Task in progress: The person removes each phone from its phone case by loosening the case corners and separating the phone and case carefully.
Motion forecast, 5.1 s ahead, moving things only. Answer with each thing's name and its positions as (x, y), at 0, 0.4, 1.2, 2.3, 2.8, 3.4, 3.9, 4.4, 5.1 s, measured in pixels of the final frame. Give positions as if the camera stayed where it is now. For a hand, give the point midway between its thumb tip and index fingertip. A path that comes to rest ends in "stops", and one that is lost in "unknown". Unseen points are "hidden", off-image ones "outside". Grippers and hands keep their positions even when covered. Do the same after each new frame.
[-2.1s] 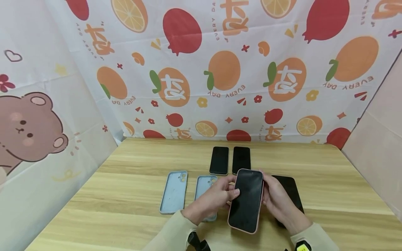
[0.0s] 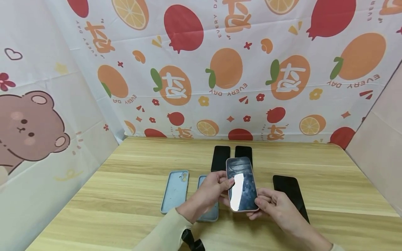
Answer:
pink phone case: (242, 185) (241, 185) (241, 184) (243, 187) (243, 190) (244, 190) (244, 190) (238, 190) (237, 198)
black smartphone: (242, 184) (241, 183) (241, 184) (243, 185) (244, 189) (245, 189) (245, 188) (252, 184) (263, 170)
left hand: (225, 179) (225, 179) (225, 179) (225, 181) (227, 184) (227, 185) (226, 184) (220, 184) (222, 189)
right hand: (241, 196) (241, 196) (240, 197) (246, 198) (246, 198) (246, 193) (247, 192) (252, 188) (263, 174)

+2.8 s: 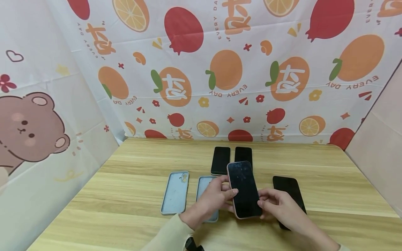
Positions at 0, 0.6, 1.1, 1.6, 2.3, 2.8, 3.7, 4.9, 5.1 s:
pink phone case: (244, 191) (244, 191) (244, 190) (238, 191) (238, 199) (240, 203) stops
black smartphone: (244, 190) (245, 189) (246, 189) (252, 185) (263, 171) (268, 164) (268, 159) stops
left hand: (228, 185) (228, 186) (227, 185) (221, 185) (223, 190) (223, 190) (224, 198) (218, 193) (221, 187)
right hand: (247, 199) (246, 194) (247, 193) (252, 189) (263, 174) (267, 167) (266, 162) (275, 162) (279, 166)

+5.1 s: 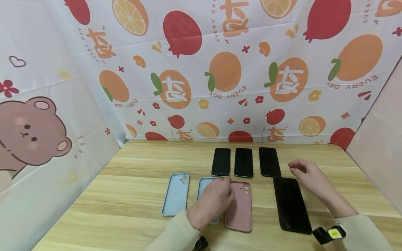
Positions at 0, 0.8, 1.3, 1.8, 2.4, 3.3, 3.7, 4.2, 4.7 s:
black phone case: (291, 205) (291, 205) (293, 205) (291, 205) (288, 205) (283, 207) (284, 207) (282, 206) (282, 204)
large black smartphone: (291, 204) (291, 204) (293, 204) (291, 205) (289, 204) (283, 206) (284, 207) (283, 206) (283, 203)
left hand: (221, 188) (261, 191) (270, 197) (271, 197) (272, 196) (269, 191) (271, 191) (269, 189) (269, 187)
right hand: (279, 167) (286, 186) (289, 189) (285, 188) (283, 189) (282, 182) (285, 180) unknown

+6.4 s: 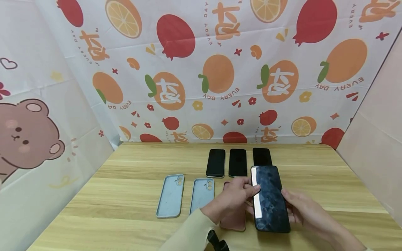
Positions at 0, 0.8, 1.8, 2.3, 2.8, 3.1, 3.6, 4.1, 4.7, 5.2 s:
black phone case: (270, 199) (262, 193) (261, 195) (260, 193) (259, 192) (260, 192) (266, 193) stops
large black smartphone: (270, 198) (262, 192) (261, 194) (260, 192) (259, 191) (260, 192) (266, 192) (268, 192) (273, 188) (283, 181)
left hand: (250, 189) (242, 184) (240, 186) (238, 185) (237, 187) (238, 188) (245, 186) stops

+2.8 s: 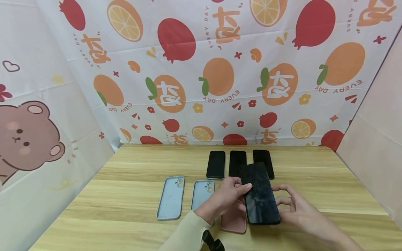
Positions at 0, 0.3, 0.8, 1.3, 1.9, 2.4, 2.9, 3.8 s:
black phone case: (259, 194) (260, 194) (266, 195) (267, 195) (267, 195) (264, 196) (267, 205) (271, 213)
large black smartphone: (259, 193) (260, 193) (266, 193) (268, 193) (273, 190) (283, 183) (289, 178) (290, 174)
left hand: (238, 189) (238, 189) (245, 187) (247, 186) (246, 183) (244, 186) (249, 193) (256, 202)
right hand: (263, 201) (265, 208) (267, 203) (270, 200) (276, 195) (287, 188) (293, 183) (293, 178)

